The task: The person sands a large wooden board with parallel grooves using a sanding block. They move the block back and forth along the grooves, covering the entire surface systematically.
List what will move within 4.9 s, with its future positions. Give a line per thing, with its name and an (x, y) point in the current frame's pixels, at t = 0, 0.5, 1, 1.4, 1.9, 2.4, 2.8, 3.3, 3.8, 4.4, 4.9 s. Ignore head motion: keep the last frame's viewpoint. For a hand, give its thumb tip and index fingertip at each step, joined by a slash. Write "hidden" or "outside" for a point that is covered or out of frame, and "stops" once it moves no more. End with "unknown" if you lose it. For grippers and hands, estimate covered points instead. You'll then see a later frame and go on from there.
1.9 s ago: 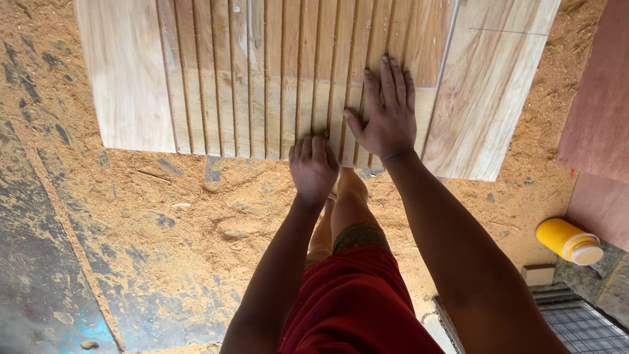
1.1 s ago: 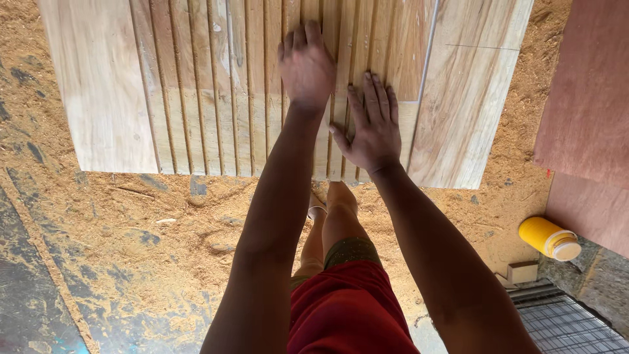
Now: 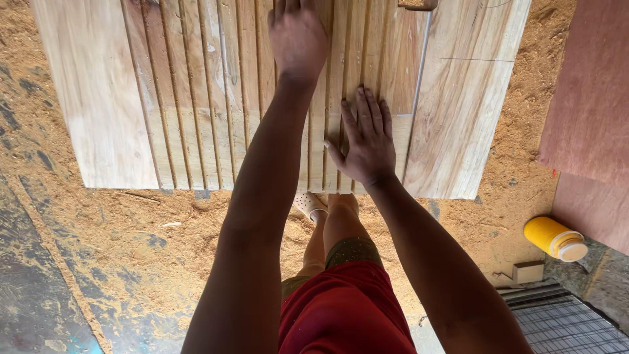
small brown sanding block: hidden hidden (313, 166) (313, 91) (317, 86) (314, 78) (314, 83) hidden hidden hidden hidden
left hand: (307, 14)/outside (305, 133)/(307, 134) (309, 171)/(313, 175) (322, 119)/(315, 103) (321, 110)/(316, 98) (321, 123)/(320, 130) (327, 106)/(320, 97) (313, 105)/(312, 106) (307, 138)/(309, 140) (306, 104)/(301, 91) (306, 89)/(303, 75)
right hand: (326, 139)/(345, 100) (328, 140)/(345, 103) (327, 143)/(345, 106) (336, 139)/(346, 107) (348, 137)/(346, 106) stops

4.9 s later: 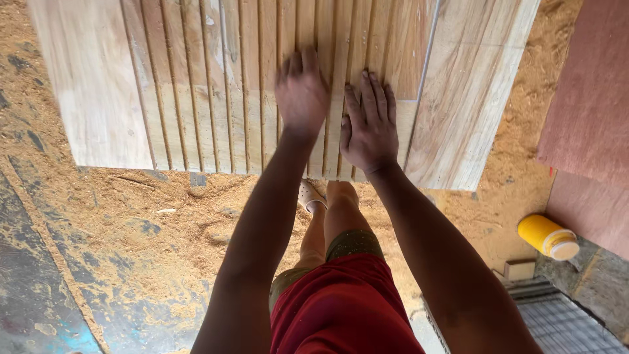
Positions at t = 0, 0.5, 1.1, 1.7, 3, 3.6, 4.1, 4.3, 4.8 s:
small brown sanding block: hidden hidden (320, 170) (322, 152) hidden outside outside outside (327, 109)
left hand: (309, 69)/(306, 53) (312, 65)/(306, 46) (319, 179)/(320, 184) (321, 154)/(321, 158) outside/(323, 10) outside outside outside outside
right hand: (347, 121)/(348, 89) (346, 121)/(348, 91) (346, 122)/(348, 91) (349, 117)/(351, 89) (353, 119)/(356, 90) (321, 9)/outside (328, 17)/outside outside (328, 116)/(332, 110)

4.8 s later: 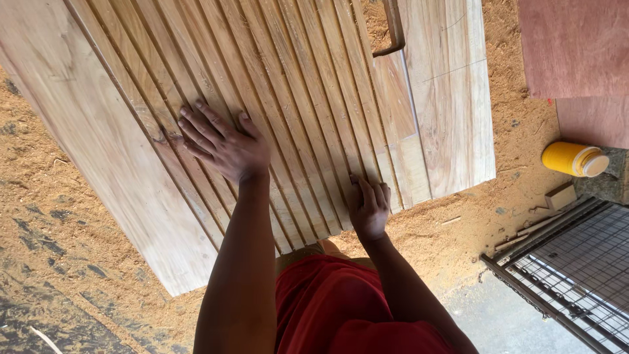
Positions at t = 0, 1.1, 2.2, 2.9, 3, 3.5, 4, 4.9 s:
small brown sanding block: (354, 180) (356, 183) (368, 217) (355, 200) (346, 184) (360, 206) (368, 217) (351, 154)
right hand: (357, 185)/(358, 179) (357, 184)/(356, 176) (365, 215)/(367, 215) (357, 200)/(357, 202) (352, 180)/(348, 182) (365, 205)/(364, 207) (370, 216)/(370, 218) (358, 167)/(358, 170)

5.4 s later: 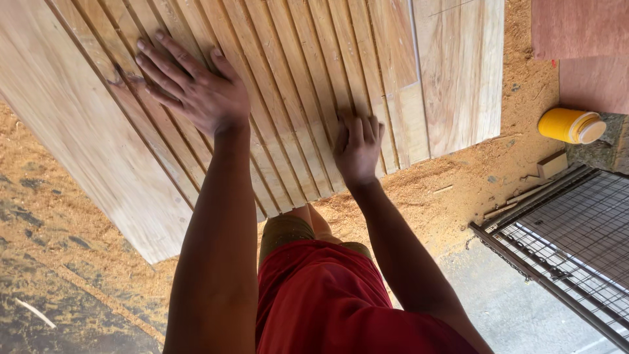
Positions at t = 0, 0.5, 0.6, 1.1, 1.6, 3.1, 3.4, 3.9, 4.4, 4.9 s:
small brown sanding block: (341, 117) (339, 105) (355, 158) (375, 184) (361, 142) (335, 60) (343, 94) (369, 171) (368, 166) (365, 156)
left hand: (211, 53)/(157, 41) (213, 56)/(160, 44) (213, 54)/(160, 43) (230, 65)/(180, 44) (250, 78)/(204, 51) stops
right hand: (348, 131)/(347, 130) (346, 116)/(345, 117) (361, 162)/(361, 159) (377, 183)/(376, 178) (363, 146)/(361, 147) (339, 66)/(338, 75) (341, 96)/(343, 100) (369, 161)/(369, 164) (371, 159)/(371, 166) (368, 154)/(368, 161)

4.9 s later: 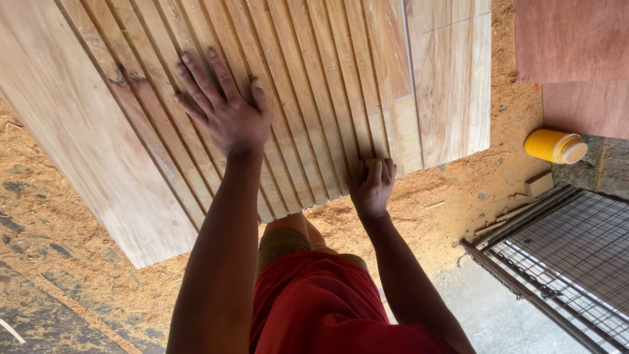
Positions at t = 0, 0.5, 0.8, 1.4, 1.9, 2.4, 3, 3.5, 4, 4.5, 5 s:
small brown sanding block: (362, 162) (362, 149) (344, 50) (364, 190) (341, 91) (343, 85) (359, 139) (386, 175) (375, 134) (373, 143) (372, 129)
right hand: (365, 161)/(365, 168) (365, 144)/(364, 152) (346, 61)/(348, 58) (363, 170)/(365, 175) (337, 99)/(344, 98) (347, 94)/(345, 100) (359, 138)/(360, 132) (389, 173)/(389, 176) (373, 128)/(374, 124) (373, 136)/(373, 143) (371, 127)/(370, 134)

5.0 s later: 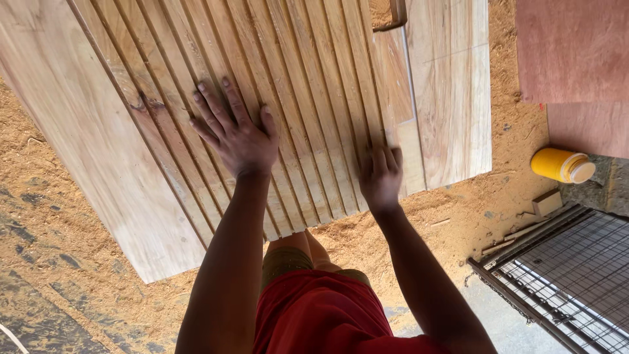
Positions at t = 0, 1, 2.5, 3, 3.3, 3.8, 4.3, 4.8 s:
small brown sanding block: (371, 149) (360, 47) (372, 132) (365, 101) (400, 244) (400, 189) (394, 196) (402, 197)
left hand: (263, 100)/(224, 73) (264, 99)/(223, 72) (264, 99)/(223, 74) (265, 101)/(225, 75) (267, 98)/(224, 72) (268, 100)/(225, 74) (323, 138)/(289, 105) (333, 138)/(301, 104)
right hand: (370, 148)/(368, 154) (365, 62)/(364, 62) (378, 138)/(377, 137) (371, 111)/(372, 113) (399, 237)/(402, 247) (401, 191)/(403, 196) (397, 188)/(395, 185) (402, 185)/(403, 189)

